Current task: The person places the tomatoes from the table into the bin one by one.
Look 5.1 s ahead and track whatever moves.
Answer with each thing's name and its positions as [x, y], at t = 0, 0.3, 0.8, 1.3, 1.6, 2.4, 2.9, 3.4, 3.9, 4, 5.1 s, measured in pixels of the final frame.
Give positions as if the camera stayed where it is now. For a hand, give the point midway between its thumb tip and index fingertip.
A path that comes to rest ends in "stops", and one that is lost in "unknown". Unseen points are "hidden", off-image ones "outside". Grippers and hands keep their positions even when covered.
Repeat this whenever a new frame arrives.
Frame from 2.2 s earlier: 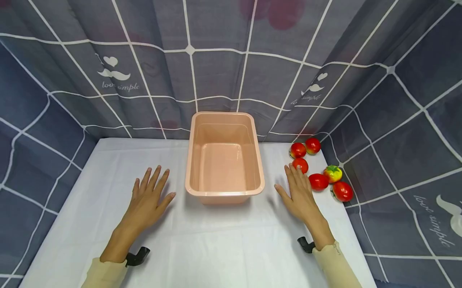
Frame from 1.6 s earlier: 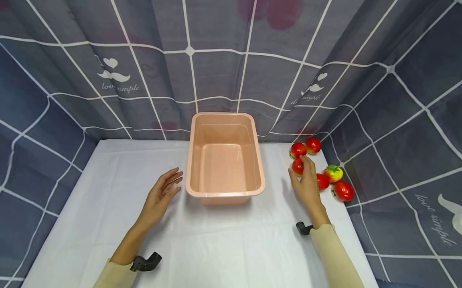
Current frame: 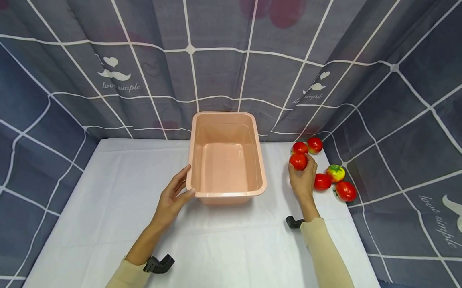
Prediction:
red toy tomato with yellow-green top: [298, 162] [296, 158] [294, 153] [292, 153] [279, 154] [243, 153] [235, 151] [229, 190] stops
right hand: [298, 160] [296, 157] [294, 151] [292, 151] [278, 154] [240, 154] [232, 152] [239, 145] [272, 147] [283, 151] [323, 179]

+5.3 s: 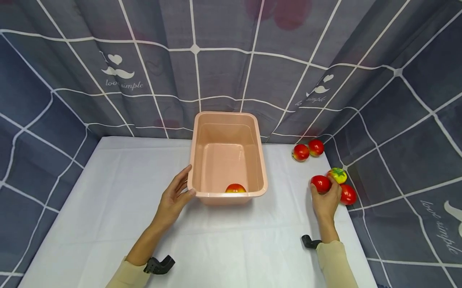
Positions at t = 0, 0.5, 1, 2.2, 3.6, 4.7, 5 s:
red toy tomato with yellow-green top: [320, 184] [320, 184] [316, 181] [287, 170] [276, 154] [243, 152] [240, 152]
right hand: [322, 182] [321, 182] [317, 180] [286, 168] [277, 153] [239, 152] [235, 153]

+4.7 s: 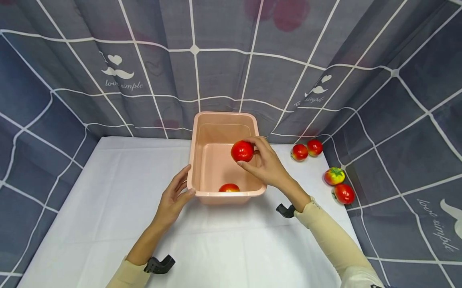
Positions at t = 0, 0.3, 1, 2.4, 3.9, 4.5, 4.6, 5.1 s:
red toy tomato with yellow-green top: [243, 151] [239, 151] [215, 168] stops
red toy tomato with yellow-green top: [299, 153] [299, 153] [299, 153] [299, 153] [300, 152] [298, 152] [297, 152] [286, 154]
right hand: [238, 152] [234, 152] [237, 145] [288, 145] [300, 151] [296, 151] [295, 152] [285, 153]

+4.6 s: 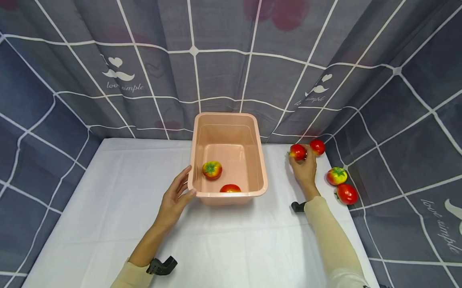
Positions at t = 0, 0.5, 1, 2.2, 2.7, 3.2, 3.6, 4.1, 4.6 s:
red toy tomato with yellow-green top: [297, 152] [287, 154] [277, 155] [272, 146] [259, 142] [246, 144] [242, 145] [217, 148] [217, 148]
right hand: [296, 152] [286, 153] [278, 155] [271, 145] [257, 142] [243, 144] [239, 145] [241, 140] [252, 141]

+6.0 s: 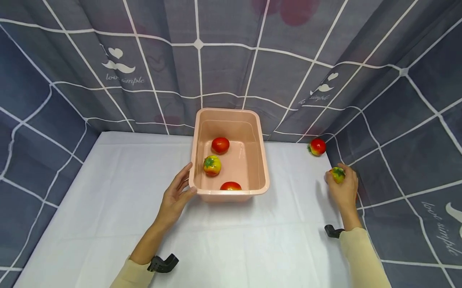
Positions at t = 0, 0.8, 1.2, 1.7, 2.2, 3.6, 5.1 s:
red toy tomato with yellow-green top: [336, 174] [336, 175] [336, 174] [329, 171] [309, 170] [282, 170] [248, 146]
right hand: [336, 169] [339, 172] [338, 172] [329, 168] [309, 167] [280, 166] [248, 143]

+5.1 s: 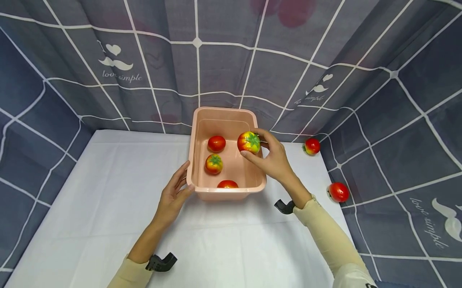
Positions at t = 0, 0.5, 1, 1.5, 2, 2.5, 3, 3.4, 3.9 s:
red toy tomato with yellow-green top: [249, 143] [240, 143] [240, 143] [237, 166] stops
right hand: [245, 142] [235, 143] [233, 143] [236, 141] [252, 137] [289, 150] [318, 169] [336, 184] [338, 191]

